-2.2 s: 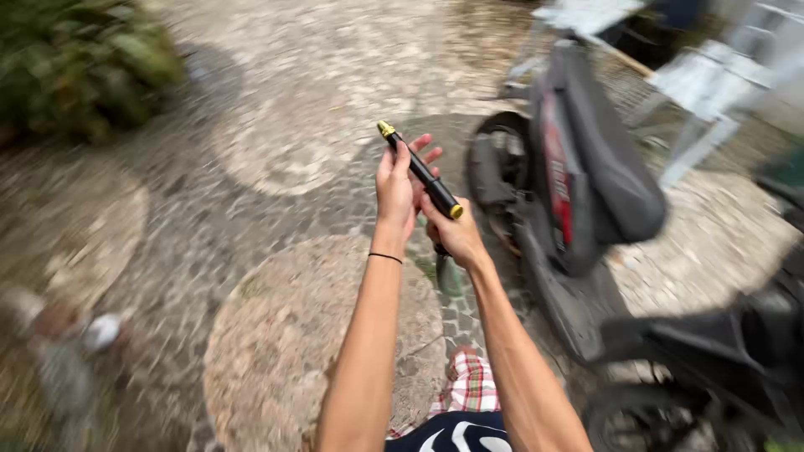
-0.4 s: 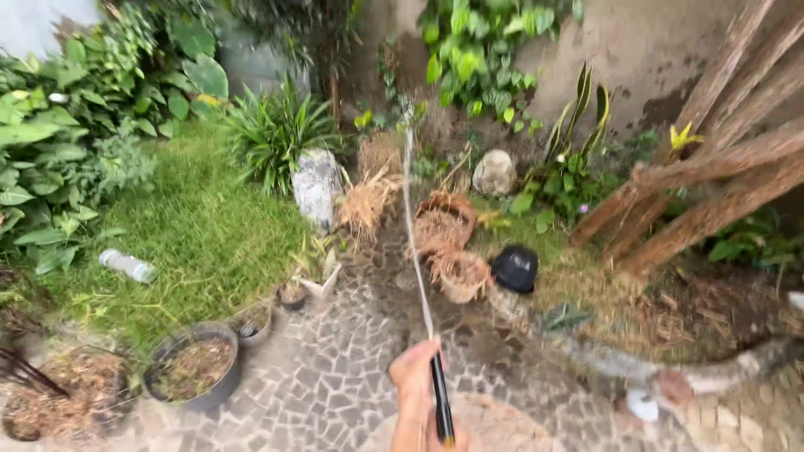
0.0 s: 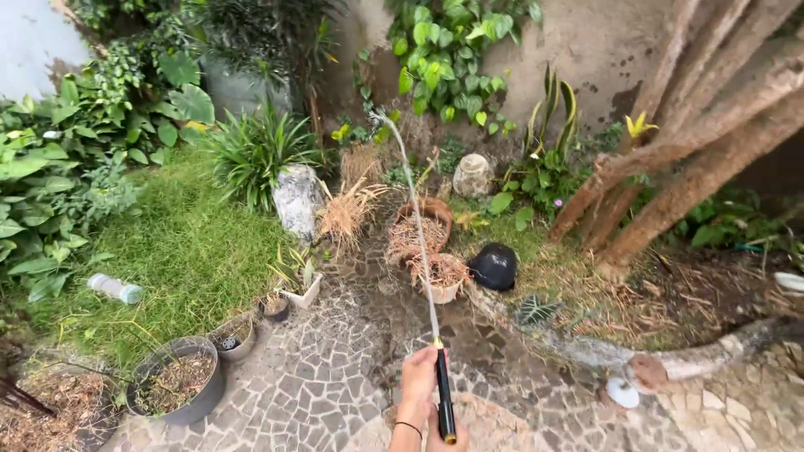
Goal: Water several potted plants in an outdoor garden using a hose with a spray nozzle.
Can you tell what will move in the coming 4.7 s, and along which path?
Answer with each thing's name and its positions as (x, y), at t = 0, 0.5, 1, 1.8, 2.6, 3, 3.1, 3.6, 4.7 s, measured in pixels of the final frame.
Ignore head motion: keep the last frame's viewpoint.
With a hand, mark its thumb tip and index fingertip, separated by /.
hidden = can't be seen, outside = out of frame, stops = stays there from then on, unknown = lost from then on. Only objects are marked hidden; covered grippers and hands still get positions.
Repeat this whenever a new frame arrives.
black and yellow spray nozzle on green hose: (443, 393) (414, 381) (397, 366) (405, 371) (397, 388) (389, 389) (395, 386) (401, 380) (399, 372)
left hand: (431, 348)/(442, 351) (401, 345)/(405, 335) (384, 346)/(379, 339) (318, 367)/(323, 349) (296, 400)/(306, 381) (296, 414)/(305, 392) (300, 418)/(307, 395) (301, 413)/(307, 390) (286, 413)/(293, 388)

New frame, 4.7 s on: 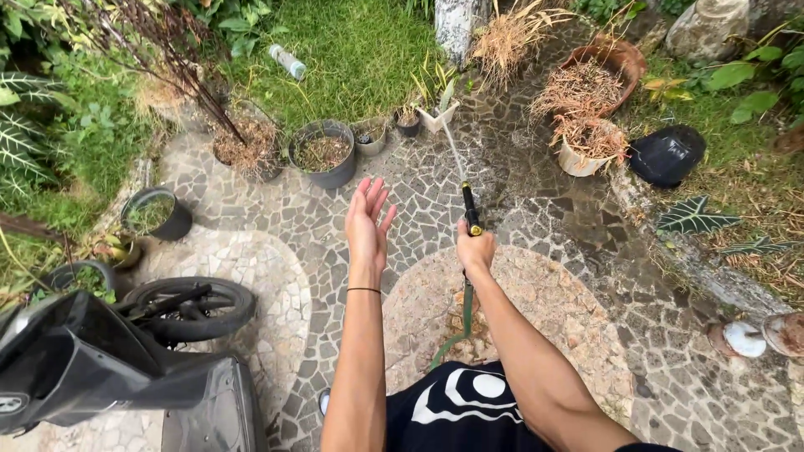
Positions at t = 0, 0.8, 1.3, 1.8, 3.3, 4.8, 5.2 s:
black and yellow spray nozzle on green hose: (470, 210) (469, 207) (459, 209) (456, 211) (431, 216) (430, 221) (428, 225)
left hand: (356, 191)/(368, 177) (351, 193)/(362, 178) (347, 198)/(358, 183) (338, 206)/(348, 191) (318, 220)/(328, 206) stops
right hand: (460, 220)/(467, 238) (457, 220)/(465, 237) (450, 223)/(456, 241) (447, 224)/(454, 243) (425, 233)/(434, 247) (427, 238)/(438, 251) (425, 240)/(438, 252)

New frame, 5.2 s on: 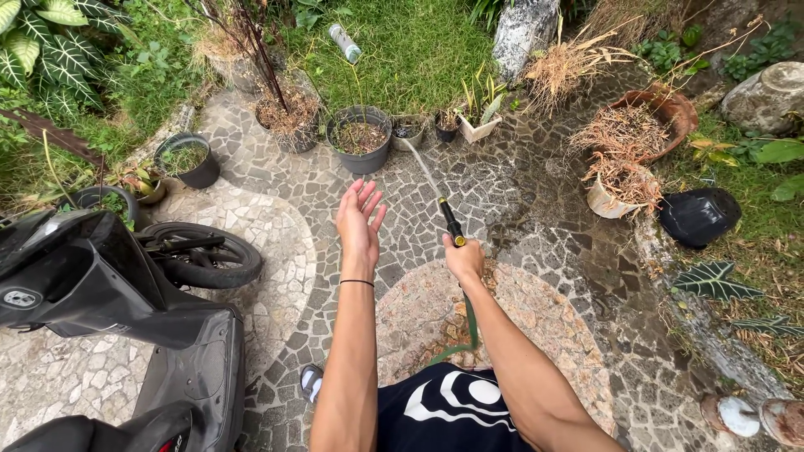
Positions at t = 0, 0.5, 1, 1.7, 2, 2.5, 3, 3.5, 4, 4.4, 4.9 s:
black and yellow spray nozzle on green hose: (451, 222) (466, 218) (484, 217) (492, 219) (500, 217) (501, 217) (487, 216) (464, 219) (427, 220) stops
left hand: (349, 191)/(360, 180) (351, 189)/(363, 178) (356, 190)/(368, 178) (355, 194)/(367, 181) (355, 193)/(367, 181) (353, 192)/(365, 180) (348, 197)/(359, 184) (342, 201)/(354, 189) (328, 202)/(337, 191) (319, 205)/(328, 193) (324, 212)/(333, 201)
right hand: (444, 236)/(454, 250) (456, 232)/(463, 247) (473, 230)/(480, 247) (480, 230)/(485, 248) (489, 229)/(493, 245) (489, 229)/(492, 246) (476, 228)/(483, 243) (457, 232)/(464, 250) (422, 236)/(433, 249) stops

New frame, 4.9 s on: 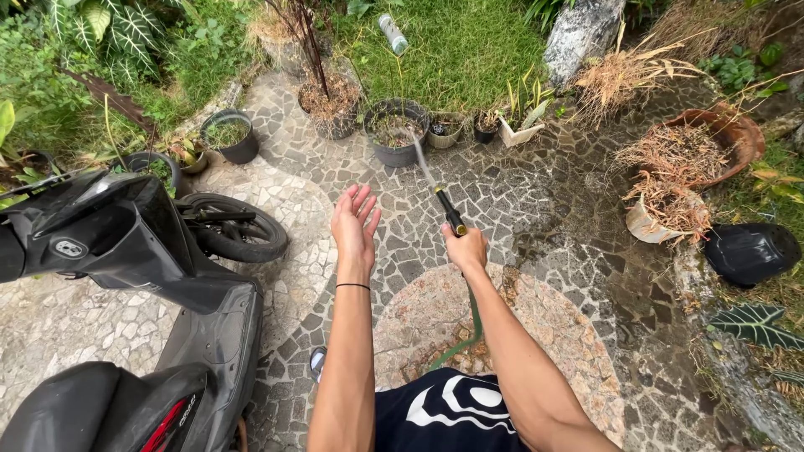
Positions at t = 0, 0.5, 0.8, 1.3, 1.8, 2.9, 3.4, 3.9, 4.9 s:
black and yellow spray nozzle on green hose: (450, 211) (427, 180) (414, 164) (407, 147) (405, 143) (409, 139) (410, 143) (415, 149) (418, 147)
left hand: (344, 195)/(355, 185) (350, 188)/(360, 180) (341, 150)/(352, 146) (348, 131)/(352, 130) (331, 125)/(336, 122) (328, 121)/(335, 117) stops
right hand: (443, 226)/(451, 244) (417, 193)/(428, 212) (403, 176)/(414, 194) (397, 155)/(404, 171) (398, 151)/(404, 165) (401, 149)/(404, 165) (401, 153)/(407, 170) (405, 159)/(409, 174) (409, 156)/(413, 173)

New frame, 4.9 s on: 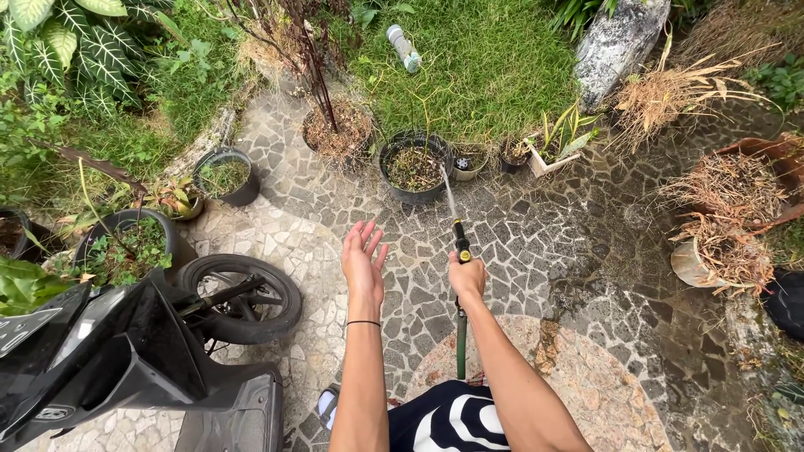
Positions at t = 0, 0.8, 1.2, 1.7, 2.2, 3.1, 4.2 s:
black and yellow spray nozzle on green hose: (461, 241) (456, 241) (455, 242) (450, 243) (447, 238) (453, 245) (439, 240)
right hand: (451, 253)/(455, 272) (445, 253)/(450, 271) (444, 256)/(450, 272) (441, 256)/(447, 272) (439, 252)/(445, 270) (442, 259)/(448, 275) (431, 256)/(438, 273)

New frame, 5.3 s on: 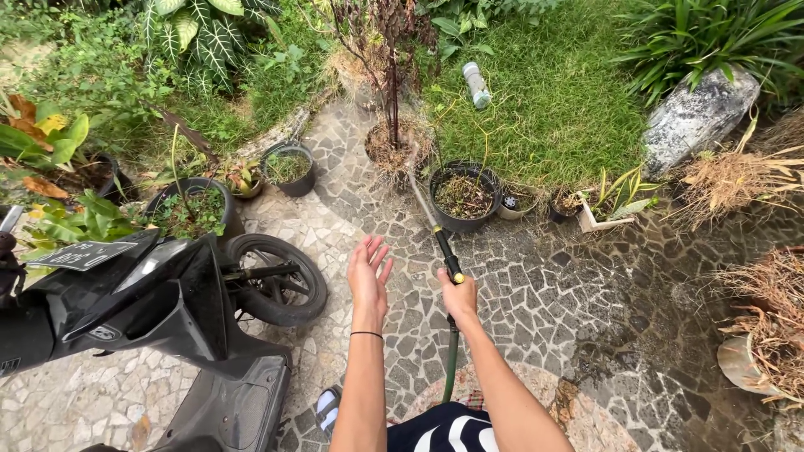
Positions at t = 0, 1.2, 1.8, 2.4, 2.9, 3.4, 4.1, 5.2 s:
black and yellow spray nozzle on green hose: (448, 256) (447, 254) (448, 254) (446, 292) (455, 308) (441, 319) (437, 322) (446, 305)
left hand: (360, 246)/(370, 236) (352, 247)/(361, 235) (349, 249)/(359, 237) (353, 275)/(365, 263) (359, 316)/(369, 299) (332, 325)/(344, 308) (320, 323)/(333, 305) (314, 305)/(326, 287)
right hand: (440, 270)/(446, 287) (438, 271)/(444, 286) (439, 270)/(446, 284) (436, 305)/(444, 324) (445, 327)/(454, 338) (429, 337)/(436, 352) (426, 340)/(433, 358) (435, 325)/(441, 342)

